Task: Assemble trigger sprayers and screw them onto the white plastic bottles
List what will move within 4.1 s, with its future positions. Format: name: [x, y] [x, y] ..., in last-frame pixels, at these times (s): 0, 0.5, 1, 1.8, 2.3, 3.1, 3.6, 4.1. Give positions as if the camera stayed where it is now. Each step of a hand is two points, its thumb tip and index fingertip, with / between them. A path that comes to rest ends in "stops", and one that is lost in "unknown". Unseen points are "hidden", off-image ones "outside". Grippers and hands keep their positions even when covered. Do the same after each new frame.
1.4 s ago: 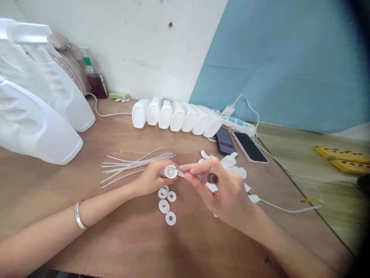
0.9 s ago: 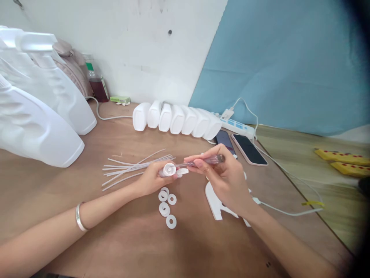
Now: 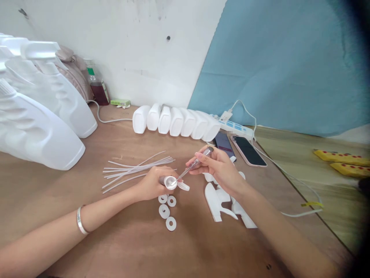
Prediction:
clear-handled screwdriver: [194, 164] [192, 168] [188, 175] [229, 243] [202, 243] [210, 239] [214, 243] [225, 266]
white trigger sprayer head: [172, 183] [172, 183] [168, 171] [188, 155] [205, 163] [208, 168] stops
white plastic bottle: [39, 135] [39, 135] [39, 135] [39, 135] [39, 135] [39, 135] [50, 136] [176, 195]
white trigger sprayer head: hidden hidden hidden outside outside outside outside [312, 238]
white ring gasket: [171, 182] [172, 183] [166, 195] [172, 201] hidden hidden hidden hidden
left hand: [174, 188]/[181, 185] [175, 190]/[181, 186] [179, 177]/[177, 174] [189, 156]/[186, 157] [207, 171]/[205, 164] [56, 136]/outside [68, 150]/[44, 157] [145, 205]/[162, 201]
right hand: [195, 152]/[201, 156] [189, 156]/[196, 160] [186, 161]/[191, 167] [193, 204]/[188, 190] [186, 211]/[183, 200] [198, 209]/[193, 211] [201, 218]/[199, 221] [259, 215]/[210, 187]

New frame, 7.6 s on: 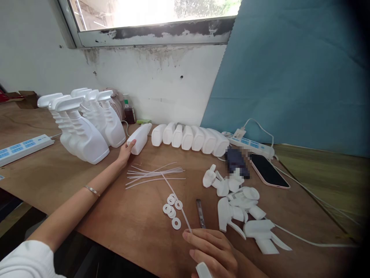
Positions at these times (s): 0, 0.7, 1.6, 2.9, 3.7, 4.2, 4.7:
clear-handled screwdriver: [201, 218] [201, 218] [201, 218] [201, 218] [201, 218] [201, 228] hidden
white plastic bottle: [138, 139] [150, 133] stops
white trigger sprayer head: [203, 271] [202, 266] [181, 177] [144, 179] [155, 203] [170, 184] [175, 184]
thin white dip tube: [178, 202] [181, 196] [165, 177] [150, 180] [138, 167] hidden hidden
left hand: [135, 139]/[135, 142] [151, 131]/[148, 135] [174, 201]/[180, 169] [144, 171]/[152, 182] [150, 202]/[169, 208] [176, 170]/[180, 179] [185, 171]/[186, 178]
right hand: [196, 276]/[190, 257] [196, 259]/[190, 248] [198, 180]/[193, 182] [145, 177]/[155, 186] [145, 163]/[142, 161] [193, 201]/[193, 191] unknown

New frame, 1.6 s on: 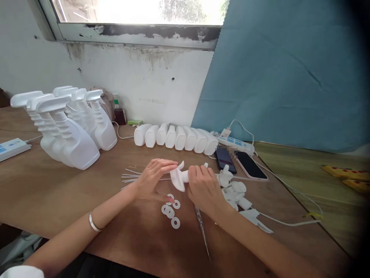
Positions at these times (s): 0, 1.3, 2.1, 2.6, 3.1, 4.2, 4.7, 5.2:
clear-handled screwdriver: [202, 226] [202, 226] [202, 226] [200, 225] hidden [209, 187] [204, 198] [210, 187]
white trigger sprayer head: [180, 178] [144, 182] [157, 206] [168, 185] [173, 184] [177, 187] stops
thin white dip tube: [164, 179] [152, 183] [135, 170] hidden hidden hidden hidden hidden
white ring gasket: hidden hidden hidden [166, 180] [177, 178] [184, 181] [185, 183] [187, 184]
left hand: [175, 202]/[179, 170] [144, 174]/[152, 185] [153, 206]/[171, 209] [174, 171]/[178, 179] [182, 171]/[183, 178] [185, 175]/[180, 183] stops
right hand: [196, 179]/[191, 182] [147, 181]/[158, 189] [143, 165]/[138, 163] [191, 199]/[190, 190] unknown

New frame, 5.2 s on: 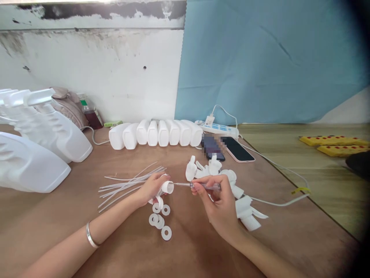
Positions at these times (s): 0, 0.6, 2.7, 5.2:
clear-handled screwdriver: [195, 185] [195, 187] [195, 230] [156, 243]
white trigger sprayer head: [164, 190] [161, 193] [180, 161] [183, 167]
white ring gasket: [169, 188] [165, 191] [156, 203] [156, 203]
left hand: [171, 177]/[167, 183] [171, 180]/[166, 187] [186, 153]/[183, 159] unknown
right hand: [197, 185]/[208, 188] [198, 184]/[208, 187] [193, 233]/[198, 242] [171, 243]/[163, 251]

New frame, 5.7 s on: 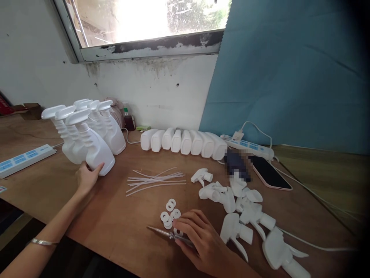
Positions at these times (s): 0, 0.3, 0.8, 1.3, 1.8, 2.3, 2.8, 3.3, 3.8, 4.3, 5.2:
clear-handled screwdriver: [172, 236] [171, 245] stops
white plastic bottle: [98, 151] [118, 168] [164, 203] [164, 204] [172, 188] [161, 205] [160, 203] [146, 213] hidden hidden [121, 164]
white trigger sprayer head: [79, 118] [128, 130] [235, 221] [232, 208] [231, 207] [230, 206] [230, 206] [226, 206] [227, 205] [223, 207] [222, 206]
thin white dip tube: hidden hidden hidden hidden hidden hidden hidden hidden [171, 197] [168, 201] [166, 203]
left hand: [103, 164]/[92, 167] [116, 184]/[109, 183] [132, 205]/[141, 209] [141, 204]/[142, 188] [137, 195]/[140, 170] [131, 178]/[139, 175] [120, 203]/[134, 178] [122, 214]/[127, 198] unknown
right hand: [182, 237]/[173, 228] [183, 235]/[186, 204] [218, 219]/[202, 194] [220, 199]/[203, 192] [217, 193]/[206, 184] [216, 196]/[201, 188] [214, 195]/[205, 189] [210, 197]/[202, 195] [214, 195]/[208, 196] [209, 199]/[204, 201] [207, 199]/[202, 201]

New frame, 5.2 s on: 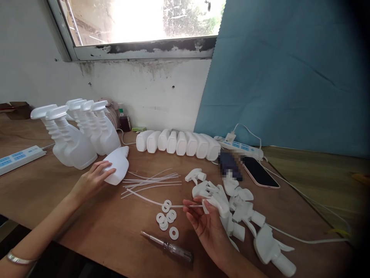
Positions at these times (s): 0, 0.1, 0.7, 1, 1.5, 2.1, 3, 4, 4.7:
white plastic bottle: [116, 165] [118, 165] [120, 157] [123, 154] [129, 145] [133, 141] [138, 141] stops
white trigger sprayer head: [216, 205] [217, 205] [216, 205] [216, 205] [216, 205] [215, 204] [215, 225] [196, 220] [195, 219]
thin white dip tube: [162, 204] [162, 204] [162, 205] [162, 205] [163, 204] [163, 204] [153, 199] [143, 190] [150, 190]
left hand: [107, 177]/[115, 172] [110, 180]/[116, 173] [112, 168]/[122, 164] [119, 168]/[124, 159] [131, 154]/[131, 145] [134, 146]/[134, 134] [190, 217]/[188, 216] [174, 214]/[177, 216] [179, 217]/[180, 219]
right hand: [202, 199]/[197, 201] [202, 199]/[197, 201] [202, 199]/[198, 201] [202, 199]/[197, 201] [202, 199]/[197, 200] [202, 198]/[197, 200] [192, 241]/[187, 201] [182, 222]/[180, 212] [185, 224]/[182, 214]

